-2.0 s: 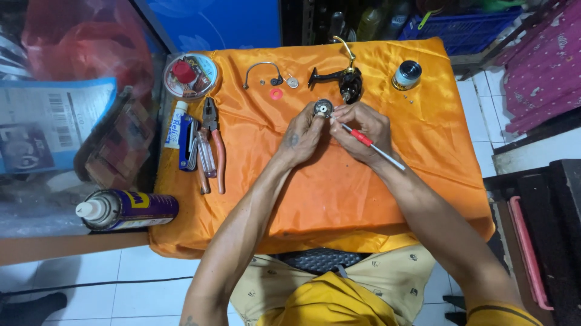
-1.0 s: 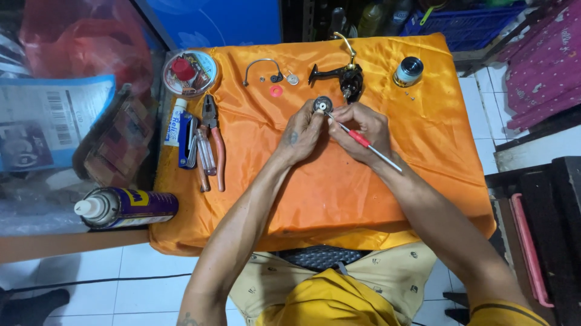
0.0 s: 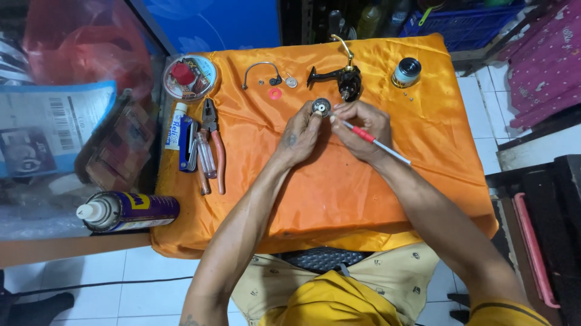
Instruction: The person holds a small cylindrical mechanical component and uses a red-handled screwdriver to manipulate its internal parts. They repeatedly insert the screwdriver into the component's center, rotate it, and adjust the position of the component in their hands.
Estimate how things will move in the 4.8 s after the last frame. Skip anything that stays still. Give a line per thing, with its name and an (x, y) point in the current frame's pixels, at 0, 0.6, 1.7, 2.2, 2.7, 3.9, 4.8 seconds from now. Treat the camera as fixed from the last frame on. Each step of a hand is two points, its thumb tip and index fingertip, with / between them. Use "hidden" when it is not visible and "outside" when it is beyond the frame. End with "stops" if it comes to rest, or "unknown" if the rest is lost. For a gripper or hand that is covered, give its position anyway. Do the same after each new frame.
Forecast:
red-handled screwdriver: (363, 135) (364, 133) (372, 125) (364, 133) stops

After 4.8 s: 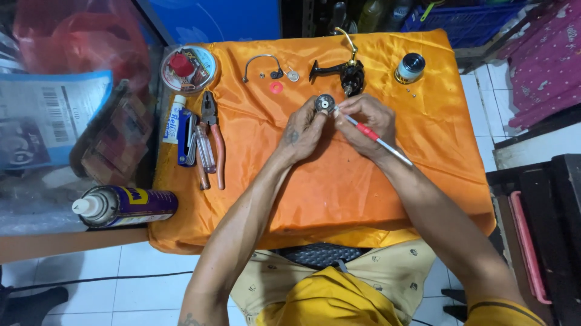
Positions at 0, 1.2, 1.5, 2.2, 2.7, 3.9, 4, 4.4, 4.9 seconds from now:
round metal reel gear: (324, 103) (325, 104) (318, 97) (305, 82) (323, 103) (336, 101) stops
red-handled screwdriver: (368, 132) (369, 129) (379, 128) (326, 132) (349, 114) (360, 112) (361, 111) (364, 106) (364, 107)
small crumpled beige rag: hidden hidden hidden (317, 118) (330, 104) (346, 101) (345, 101) (348, 96) (349, 98)
left hand: (325, 112)/(328, 113) (324, 114)/(327, 115) (319, 106)/(324, 107) (313, 91)/(319, 89) (326, 112)/(323, 116) (339, 109)/(341, 99) (334, 107)/(337, 93) (336, 105)/(337, 85) (336, 109)/(329, 97)
right hand: (334, 114)/(342, 114) (336, 111)/(345, 111) (347, 102)/(352, 104) (316, 129)/(317, 113) (330, 107)/(330, 91) (342, 107)/(342, 100) (342, 106)/(340, 100) (341, 101)/(339, 97) (341, 101)/(340, 93)

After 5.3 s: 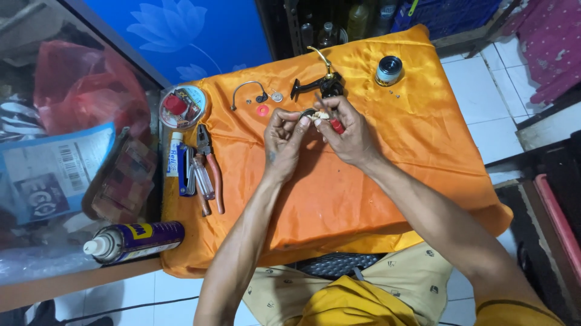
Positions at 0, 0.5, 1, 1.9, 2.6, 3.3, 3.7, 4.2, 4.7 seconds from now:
round metal reel gear: (309, 114) (303, 113) (305, 111) (311, 115) (309, 123) (304, 110) (301, 112) stops
red-handled screwdriver: (336, 125) (312, 145) (334, 128) (342, 122) (343, 121) (357, 99) (347, 105) (341, 102) (330, 119)
left hand: (304, 119)/(298, 117) (298, 112)/(298, 112) (297, 114)/(295, 114) (296, 113)/(303, 117) (300, 117)/(304, 123) (299, 114)/(306, 107) (298, 116)/(299, 109) stops
right hand: (318, 121)/(316, 103) (304, 147)/(297, 136) (308, 125)/(314, 117) (314, 122)/(314, 103) (311, 121)/(310, 110) (347, 91)/(332, 107) (356, 89)/(340, 92) (347, 95)/(339, 96) (329, 122)/(317, 109)

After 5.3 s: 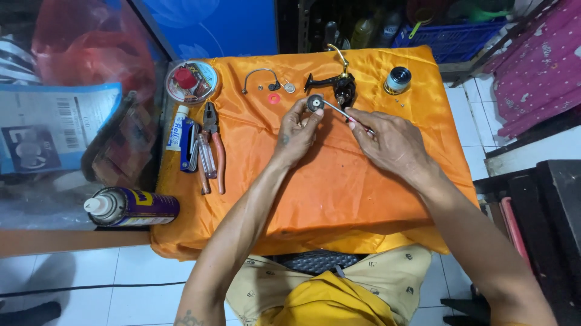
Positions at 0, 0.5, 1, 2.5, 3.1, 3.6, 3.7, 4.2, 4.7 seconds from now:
round metal reel gear: (315, 103) (317, 111) (320, 114) (323, 120) (322, 120) (320, 113) (322, 113) (316, 110) (308, 100)
red-handled screwdriver: (354, 121) (356, 124) (352, 121) (353, 120) (351, 120) (384, 99) (382, 106) (338, 94) (318, 136)
left hand: (321, 112)/(321, 100) (323, 115)/(324, 109) (328, 119)/(328, 113) (328, 128)/(327, 125) (327, 127)/(326, 123) (325, 120)/(329, 108) (317, 116)/(330, 107) (310, 102)/(322, 107) (305, 96)/(312, 94)
right hand: (356, 125)/(347, 114) (359, 131)/(352, 120) (354, 126)/(346, 118) (354, 120)/(362, 133) (358, 127)/(360, 123) (383, 104)/(375, 92) (380, 113)/(374, 96) (327, 96)/(324, 84) (302, 140)/(299, 117)

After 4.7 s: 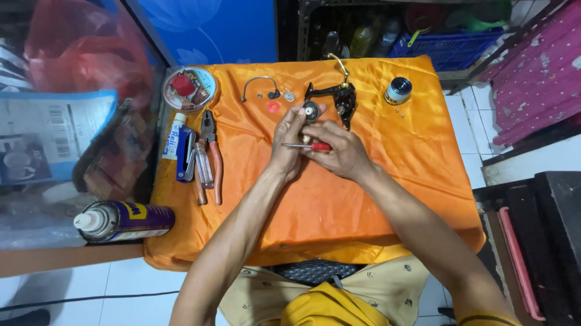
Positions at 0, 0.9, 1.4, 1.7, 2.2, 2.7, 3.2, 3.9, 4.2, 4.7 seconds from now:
round metal reel gear: (310, 110) (323, 119) (314, 112) (319, 111) (303, 108) (319, 114) stops
red-handled screwdriver: (319, 147) (343, 119) (340, 119) (336, 124) (341, 138) (370, 133) (362, 135) (356, 143) (359, 142) (360, 124)
small crumpled beige rag: hidden (326, 116) (326, 116) (322, 120) (314, 122) (307, 125) (300, 127) stops
left hand: (307, 107)/(314, 104) (324, 123)/(327, 121) (306, 109)/(308, 108) (311, 113)/(310, 112) (296, 110)/(296, 110) (315, 119)/(318, 108) (317, 122)/(318, 114) stops
right hand: (303, 150)/(300, 127) (328, 117)/(329, 114) (329, 116)/(331, 110) (326, 122)/(331, 116) (322, 131)/(320, 117) (352, 107)/(338, 111) (335, 124)/(337, 119) (331, 129)/(334, 128) (335, 125)/(339, 126) (347, 117)/(342, 110)

